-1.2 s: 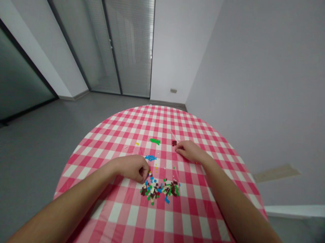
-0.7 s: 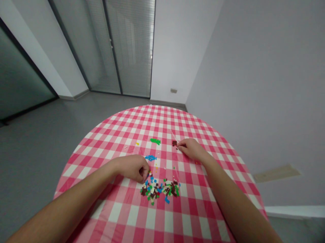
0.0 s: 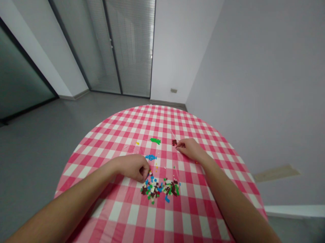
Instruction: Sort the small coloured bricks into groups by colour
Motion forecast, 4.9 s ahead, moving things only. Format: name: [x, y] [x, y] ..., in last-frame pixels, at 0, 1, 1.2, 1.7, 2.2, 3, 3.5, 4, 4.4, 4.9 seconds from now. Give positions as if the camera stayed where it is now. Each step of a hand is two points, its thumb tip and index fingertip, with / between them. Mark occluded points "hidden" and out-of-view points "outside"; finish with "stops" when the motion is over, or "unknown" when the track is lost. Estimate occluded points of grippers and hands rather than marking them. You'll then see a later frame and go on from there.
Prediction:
small green brick: [174, 167] [174, 167] [174, 167] [173, 167] [164, 149] [161, 142] hidden hidden hidden hidden
small pale pink brick: hidden hidden hidden hidden hidden hidden hidden [151, 172] [156, 168] [157, 166]
left hand: [140, 179]/[142, 183] [140, 179]/[142, 183] [139, 179]/[142, 183] [141, 181]/[142, 183] [141, 180]/[142, 182] [143, 175]/[146, 176] [146, 173]/[153, 177] [150, 172]/[151, 176] [155, 169]/[155, 171] [159, 170]/[154, 167]
right hand: [178, 148]/[177, 149] [176, 145]/[170, 141] [182, 143]/[177, 136] [174, 167]/[170, 170] [167, 152]/[163, 153] [163, 144]/[160, 142] [176, 157]/[170, 155] [165, 167]/[163, 168] [163, 165]/[160, 167] [160, 168]/[156, 168]

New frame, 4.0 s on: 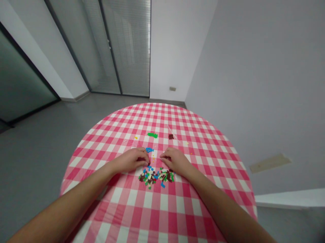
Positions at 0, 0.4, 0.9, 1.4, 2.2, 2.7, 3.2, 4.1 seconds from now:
small pale pink brick: [149, 163] [153, 158] [154, 156] [153, 159] [164, 149] [166, 147] [167, 149] [164, 148]
left hand: [148, 163]/[149, 166] [152, 159]/[152, 161] [155, 159]/[151, 158] [155, 160]/[151, 158] [151, 155]/[150, 156] [150, 157]/[150, 158] stops
right hand: [162, 158]/[160, 159] [159, 156]/[157, 158] [156, 158]/[152, 158] [154, 162]/[150, 162] [166, 153]/[163, 151] [168, 148]/[165, 147] [170, 150]/[167, 150] [166, 150]/[164, 149]

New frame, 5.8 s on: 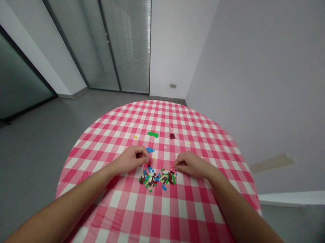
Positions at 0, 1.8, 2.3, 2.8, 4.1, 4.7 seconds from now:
small pink brick: [174, 168] [170, 169] [175, 160] [179, 159] [177, 158] hidden
right hand: [177, 167]/[174, 171] [174, 170]/[170, 173] [176, 161]/[176, 165] [181, 158]/[178, 163] [178, 158]/[176, 161] [185, 167]/[181, 171]

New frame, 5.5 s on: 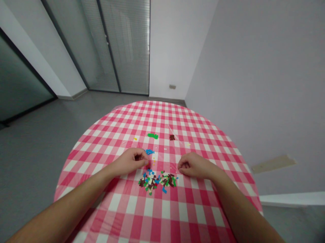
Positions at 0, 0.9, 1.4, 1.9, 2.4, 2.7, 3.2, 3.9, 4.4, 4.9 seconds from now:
small pale pink brick: hidden hidden [175, 171] [173, 169] [171, 151] [170, 150] [170, 149] stops
right hand: [184, 169]/[181, 173] [182, 171]/[179, 176] [179, 172]/[177, 176] [178, 169]/[177, 174] [173, 152]/[171, 154] [172, 151]/[170, 151] [172, 151]/[169, 150] [171, 150]/[168, 149] [169, 150]/[168, 151] [170, 150]/[169, 152]

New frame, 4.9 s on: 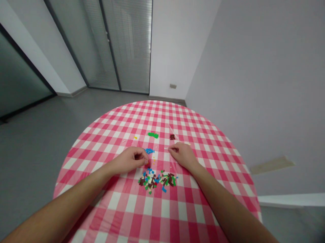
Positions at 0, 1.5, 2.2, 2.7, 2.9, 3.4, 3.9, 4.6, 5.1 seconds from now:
small blue brick: hidden hidden hidden hidden hidden [149, 171] [150, 170] [142, 148] [145, 149]
left hand: [149, 162]/[147, 164] [147, 164]/[153, 167] [150, 171]/[153, 177] [147, 171]/[153, 176] [147, 170]/[154, 175] [144, 172]/[152, 175] [147, 171]/[152, 174] [140, 149]/[142, 150] [143, 148]/[147, 149]
right hand: [170, 149]/[169, 152] [166, 157]/[162, 157] [167, 156]/[163, 156] [167, 157]/[163, 157] [166, 158]/[162, 157] [167, 158]/[163, 157] [167, 157]/[163, 158] [167, 158]/[163, 158] [165, 185]/[159, 189]

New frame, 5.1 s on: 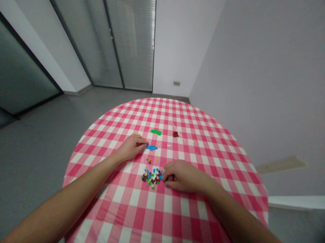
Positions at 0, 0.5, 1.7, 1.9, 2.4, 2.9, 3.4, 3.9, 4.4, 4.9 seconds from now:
small blue brick: [163, 180] [164, 182] [158, 158] [159, 158] [143, 144] [146, 146] [146, 148] hidden hidden hidden
small blue brick: hidden hidden hidden hidden [159, 174] [163, 163] [167, 153] [160, 157] [149, 142] [148, 146]
left hand: [147, 145]/[150, 146] [147, 145]/[149, 147] [157, 159]/[157, 158] [158, 159]/[160, 157] [142, 145]/[143, 146] [146, 147]/[147, 149] [146, 149]/[146, 150] [158, 159]/[163, 158] [149, 142]/[149, 144] [145, 144]/[150, 140]
right hand: [168, 182]/[162, 185] [167, 182]/[169, 188] [161, 159]/[158, 158] [160, 158]/[162, 157] [160, 177]/[159, 175] [164, 164]/[163, 166] [170, 155]/[167, 153] [165, 159]/[166, 162] [170, 154]/[171, 157] [171, 152]/[173, 156]

